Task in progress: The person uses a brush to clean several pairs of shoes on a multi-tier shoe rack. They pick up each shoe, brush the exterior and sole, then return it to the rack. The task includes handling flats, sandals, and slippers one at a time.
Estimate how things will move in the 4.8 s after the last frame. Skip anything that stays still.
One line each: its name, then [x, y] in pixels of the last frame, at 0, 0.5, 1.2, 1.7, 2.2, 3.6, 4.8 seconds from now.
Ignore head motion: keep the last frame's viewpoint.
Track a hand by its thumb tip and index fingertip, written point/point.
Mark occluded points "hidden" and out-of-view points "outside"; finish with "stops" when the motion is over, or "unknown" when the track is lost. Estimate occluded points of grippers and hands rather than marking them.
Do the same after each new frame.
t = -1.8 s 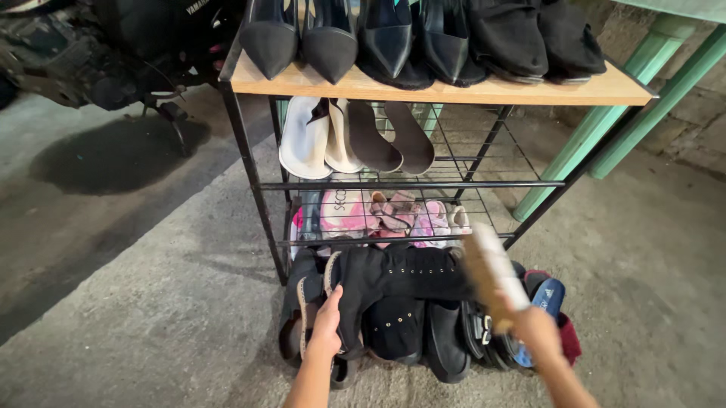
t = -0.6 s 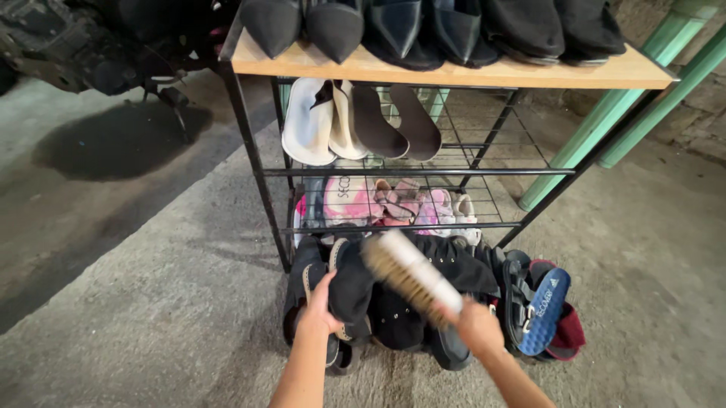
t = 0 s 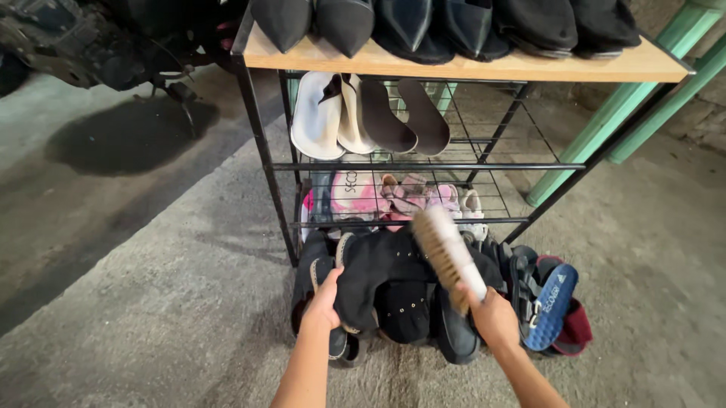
white hand brush with tan bristles: [451, 258] [458, 272] [404, 278] [490, 257] [473, 272] [494, 280] [430, 283]
tall black suede boot with eyelets: [383, 269] [382, 270] [429, 258] [394, 264] [393, 265] [417, 264] [377, 283]
left hand: [342, 269]/[358, 276] [343, 272]/[342, 286] [341, 272]/[343, 287] [342, 270]/[358, 276] [358, 268]/[368, 274] [393, 272]/[362, 262] [347, 283]/[328, 278]
right hand: [457, 290]/[478, 301] [473, 294]/[490, 311] [426, 304]/[452, 306] [501, 293]/[516, 308] [484, 302]/[506, 312] [499, 304]/[494, 327] [456, 312]/[476, 312]

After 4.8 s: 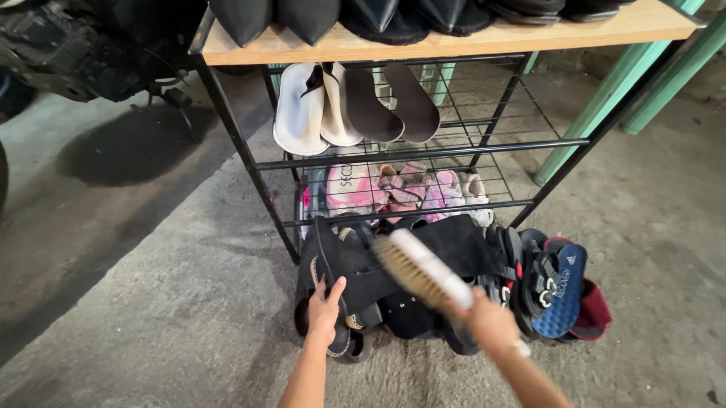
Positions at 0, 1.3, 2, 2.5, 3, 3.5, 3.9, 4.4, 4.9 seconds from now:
white hand brush with tan bristles: [429, 275] [532, 266] [536, 272] stops
tall black suede boot with eyelets: [374, 278] [390, 266] [394, 265] [391, 264] [389, 260] [379, 259] [379, 238] [428, 211] [435, 215]
left hand: [342, 280]/[326, 276] [341, 282]/[327, 278] [345, 279]/[326, 279] [340, 279]/[332, 280] [336, 260]/[327, 261] [329, 258]/[324, 257] [359, 241]/[364, 239] [406, 223]/[414, 218] [383, 255]/[403, 271]
right hand: [457, 304]/[479, 303] [515, 293]/[530, 288] [356, 276]/[366, 277] [368, 272]/[377, 272] [378, 258]/[386, 260] [464, 245]/[470, 249] [397, 238]/[408, 225] [444, 204]/[423, 212] [447, 211]/[447, 201]

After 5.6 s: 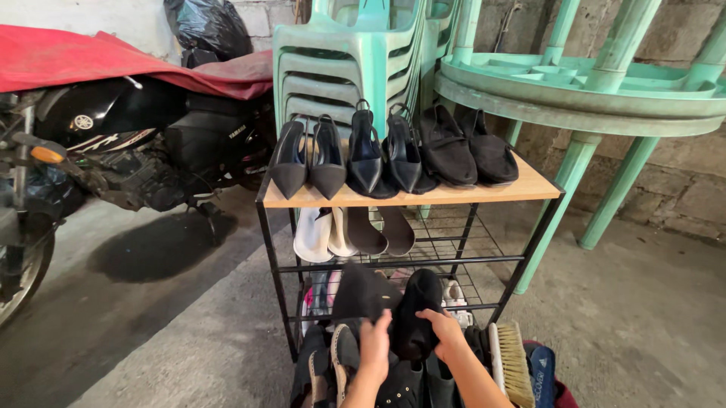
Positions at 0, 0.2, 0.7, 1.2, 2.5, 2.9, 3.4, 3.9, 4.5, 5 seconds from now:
tall black suede boot with eyelets: [397, 308] [403, 297] [398, 299] [407, 313] [393, 259] [395, 264] [403, 236] [401, 234] [404, 227] [404, 227]
left hand: [383, 311]/[376, 314] [412, 324]/[404, 311] [418, 334]/[398, 307] [399, 325]/[388, 297] [394, 284]/[382, 268] [400, 279]/[390, 263] [393, 220]/[375, 210] [386, 226]/[372, 220] [375, 376]/[361, 362] [386, 352]/[366, 344]
right hand: [420, 311]/[421, 306] [420, 311]/[425, 305] [426, 297]/[422, 294] [412, 312]/[436, 289] [421, 235]/[428, 240] [420, 256]/[418, 262] [413, 219]/[416, 220] [430, 221]/[428, 229] [469, 375]/[488, 362] outside

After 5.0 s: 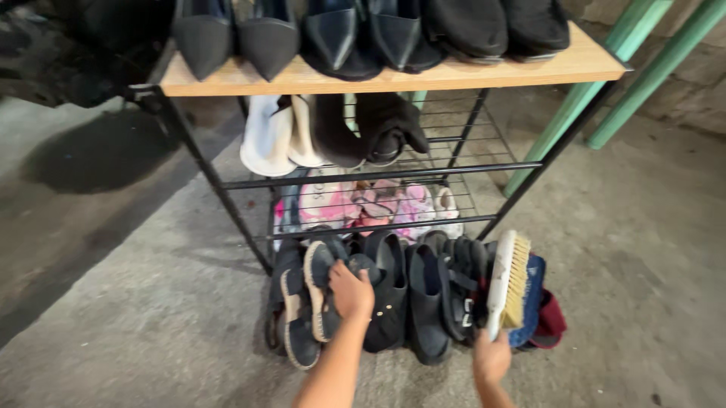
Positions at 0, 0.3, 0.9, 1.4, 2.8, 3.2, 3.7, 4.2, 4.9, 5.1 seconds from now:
white hand brush with tan bristles: [507, 283] [531, 275] hidden hidden [502, 297] [410, 286] [398, 275] [476, 290] [355, 262] [308, 276]
tall black suede boot with eyelets: [386, 308] [379, 310] [423, 252] [412, 247] [372, 275] [370, 279] [353, 279] [374, 279] [359, 285] [403, 277]
left hand: [368, 273]/[345, 264] [381, 282]/[365, 267] [447, 225]/[433, 186] [399, 200]/[401, 184] [348, 269]/[335, 257] [334, 271]/[320, 260] [322, 270]/[322, 270] [318, 272]/[319, 274] [314, 283]/[319, 285] [314, 285]/[321, 284]
right hand: [482, 326]/[493, 332] [459, 310]/[459, 319] [454, 261]/[465, 258] [481, 257]/[489, 260] [445, 307]/[440, 330] [448, 321]/[460, 328] [428, 327]/[427, 337] [506, 332]/[512, 345] [397, 289]/[400, 303] [382, 310]/[389, 323]

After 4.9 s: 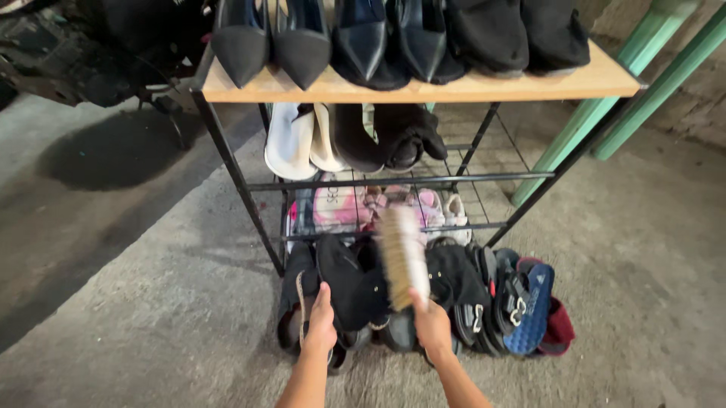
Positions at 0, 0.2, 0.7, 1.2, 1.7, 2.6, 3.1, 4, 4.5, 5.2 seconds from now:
white hand brush with tan bristles: [403, 258] [361, 273] [368, 288] [403, 293] [477, 274] [567, 290] [642, 269] [470, 282] [416, 284] [457, 292]
tall black suede boot with eyelets: [369, 289] [412, 281] [406, 279] [367, 290] [377, 290] [428, 275] [608, 230] [398, 268] [394, 271] [385, 272]
left hand: [325, 286]/[329, 288] [326, 288]/[331, 287] [324, 286]/[328, 286] [326, 285]/[326, 286] [323, 285]/[324, 286] [410, 286]/[401, 257] [581, 212]/[620, 161] [377, 297]/[344, 290] [349, 291]/[356, 302] [336, 289]/[343, 300]
right hand: [409, 293]/[411, 307] [394, 313]/[400, 326] [393, 319]/[410, 337] [430, 334]/[445, 338] [491, 322]/[493, 331] [567, 326]/[557, 348] [620, 302]/[600, 322] [475, 326]/[471, 345] [449, 328]/[461, 330] [479, 335]/[493, 335]

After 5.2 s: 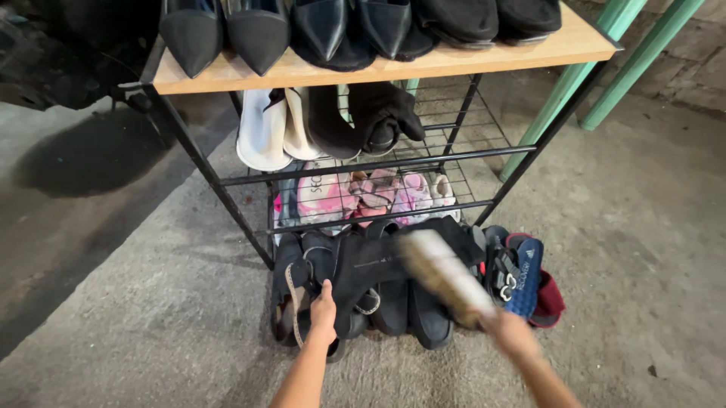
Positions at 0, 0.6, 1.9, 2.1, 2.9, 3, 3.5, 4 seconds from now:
white hand brush with tan bristles: [447, 278] [389, 278] [488, 272] [524, 265] [492, 285] stops
tall black suede boot with eyelets: [377, 261] [411, 254] [383, 257] [387, 253] [390, 245] [391, 243] [384, 232] [382, 250]
left hand: [328, 281]/[337, 292] [339, 279]/[340, 291] [327, 272]/[346, 289] [341, 266]/[356, 280] [362, 261]/[371, 263] [356, 255]/[363, 259] [333, 247]/[345, 255] [356, 246]/[380, 252]
right hand: [471, 318]/[486, 317] [427, 312]/[437, 312] [505, 307]/[513, 319] [511, 302]/[517, 311] [421, 242]/[418, 241] [422, 240]/[420, 239] [456, 240]/[458, 236] [411, 219]/[397, 221]

